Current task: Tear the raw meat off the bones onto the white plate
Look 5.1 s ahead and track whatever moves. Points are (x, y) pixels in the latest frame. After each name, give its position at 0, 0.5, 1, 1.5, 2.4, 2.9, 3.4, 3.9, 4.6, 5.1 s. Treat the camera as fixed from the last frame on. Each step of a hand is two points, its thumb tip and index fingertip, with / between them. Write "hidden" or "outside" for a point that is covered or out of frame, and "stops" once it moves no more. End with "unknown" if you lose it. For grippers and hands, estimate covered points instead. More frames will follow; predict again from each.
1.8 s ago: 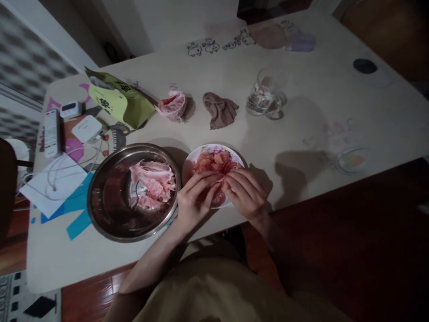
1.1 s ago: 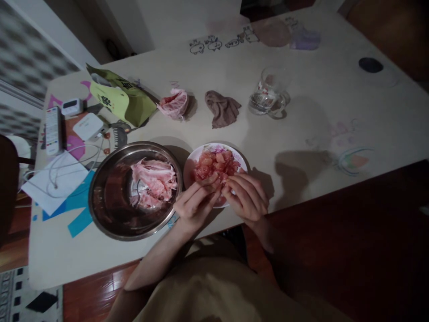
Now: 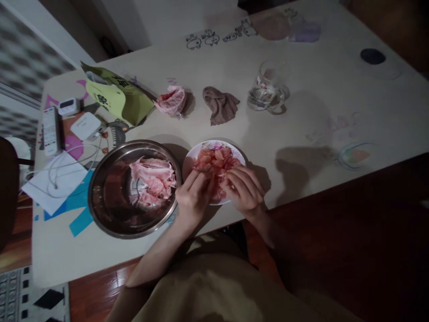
small pink scrap of flesh: (220, 181) (228, 175) (226, 175) (222, 174) (224, 178) stops
left hand: (212, 175)/(214, 177) (220, 178)/(222, 163) (219, 182)/(225, 173) (219, 181)/(220, 177) (220, 186)/(223, 180) (217, 186)/(222, 180) (218, 193)/(224, 187) (218, 192)/(222, 187) (216, 193)/(222, 188) (214, 191)/(217, 189)
right hand: (225, 177)/(221, 176) (231, 172)/(228, 171) (229, 175)/(227, 173) (226, 178)/(223, 174) (228, 176)/(224, 175) (227, 179)/(224, 173) (229, 182)/(223, 179) (229, 182)/(222, 181) (227, 181)/(222, 181) (229, 186)/(222, 185)

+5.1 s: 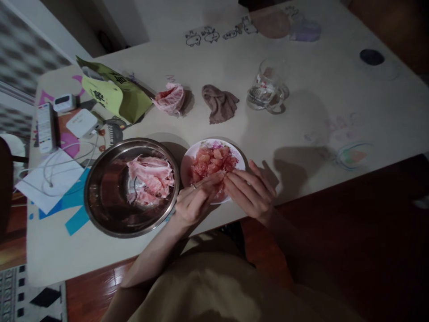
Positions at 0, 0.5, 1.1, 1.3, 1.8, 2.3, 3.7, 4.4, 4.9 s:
left hand: (212, 190)/(215, 189) (212, 190)/(219, 189) (218, 186)/(216, 176) (222, 187)/(217, 178) (219, 185)/(216, 178) (217, 183)/(217, 177) (212, 186)/(220, 179) (218, 196)/(223, 189) (219, 184)/(224, 171)
right hand: (227, 185)/(220, 184) (227, 179)/(220, 181) (224, 184)/(219, 184) (224, 184)/(219, 184) (225, 180)/(220, 179) (231, 174)/(225, 173) (223, 180)/(220, 177) (229, 182)/(225, 179) (229, 175)/(226, 175)

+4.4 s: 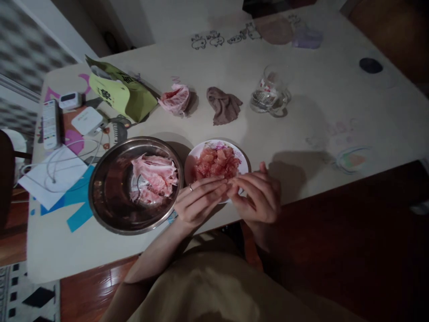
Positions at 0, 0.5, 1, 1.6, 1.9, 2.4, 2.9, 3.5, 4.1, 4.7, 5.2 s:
small pink scrap of flesh: (229, 182) (229, 174) (227, 179) (235, 181) (241, 168) (245, 167) (238, 168) (230, 169) (175, 167) hidden hidden
left hand: (221, 196)/(227, 188) (223, 184)/(229, 170) (224, 187)/(229, 179) (227, 195)/(232, 187) (216, 182)/(225, 172) (215, 176)/(216, 172) (230, 176)/(229, 167) (224, 176)/(227, 166) (224, 191)/(227, 185) (107, 169)/(111, 160) (121, 165)/(127, 153)
right hand: (233, 182)/(230, 179) (233, 175)/(231, 175) (229, 182)/(227, 180) (238, 177)/(236, 177) (245, 168)/(242, 169) (248, 169)/(245, 169) (241, 170)/(237, 172) (234, 171)/(230, 173) (180, 166)/(172, 170) (156, 175)/(142, 183) (153, 163)/(140, 158)

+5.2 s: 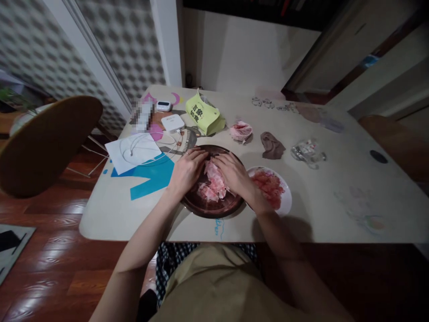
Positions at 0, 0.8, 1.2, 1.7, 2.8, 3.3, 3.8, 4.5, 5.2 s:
large pale pink meaty piece: (214, 172) (218, 173) (213, 164) (212, 163) (214, 169) (215, 165) (217, 165) (218, 176) (215, 180)
left hand: (205, 161)/(210, 154) (216, 169)/(216, 156) (213, 167)/(214, 151) (212, 168)/(212, 154) (209, 171)/(211, 163) (211, 167)/(212, 159) (215, 167)/(216, 154) (214, 183)/(222, 170) (219, 183)/(222, 159)
right hand: (219, 168)/(209, 161) (226, 167)/(218, 163) (217, 170)/(214, 153) (217, 170)/(212, 153) (221, 170)/(214, 160) (223, 165)/(216, 155) (220, 164)/(214, 152) (229, 181)/(225, 168) (224, 184)/(216, 176)

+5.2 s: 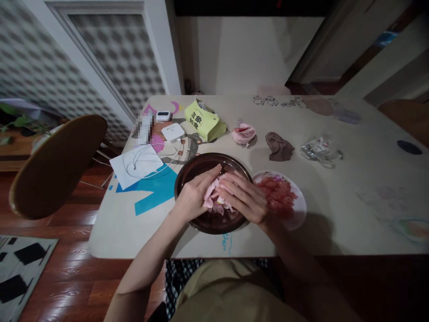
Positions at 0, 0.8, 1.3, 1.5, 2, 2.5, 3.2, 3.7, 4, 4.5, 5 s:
large pale pink meaty piece: (217, 191) (222, 195) (224, 191) (225, 189) (225, 183) (223, 184) (226, 188) (227, 185) (222, 191) stops
left hand: (221, 197)/(223, 170) (215, 209)/(226, 184) (212, 196)/(221, 180) (220, 195)/(222, 172) (219, 189)/(218, 169) (218, 188)/(212, 178) (215, 193)/(219, 182) (214, 191)/(216, 184) (211, 193)/(217, 183) (209, 190)/(217, 173) (205, 189)/(218, 176)
right hand: (227, 197)/(217, 190) (232, 206)/(219, 199) unknown

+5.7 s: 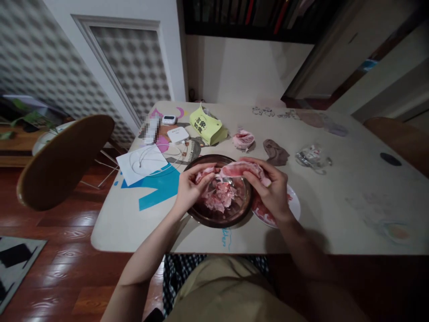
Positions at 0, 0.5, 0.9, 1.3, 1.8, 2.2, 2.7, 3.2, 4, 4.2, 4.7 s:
large pale pink meaty piece: (244, 171) (224, 171) (220, 172) (223, 174) (217, 174) (223, 169) stops
reddish chunk with pale membrane: (205, 174) (196, 165) (189, 166) (168, 165) (202, 176) (210, 177) (215, 185) (215, 186) (218, 188) stops
left hand: (216, 174)/(215, 166) (205, 165)/(202, 156) (194, 164)/(194, 153) (171, 165)/(166, 151) (206, 166)/(207, 157) (221, 179)/(217, 166) (227, 192)/(220, 167) (228, 197)/(221, 161) (230, 198)/(226, 167) (229, 193)/(227, 174) (220, 187)/(228, 173)
right hand: (245, 172)/(244, 162) (225, 171)/(223, 164) (225, 173)/(223, 168) (228, 175)/(224, 169) (225, 174)/(218, 170) (230, 173)/(222, 171) (228, 184)/(215, 176) (227, 187)/(220, 177) (228, 184)/(222, 179) stops

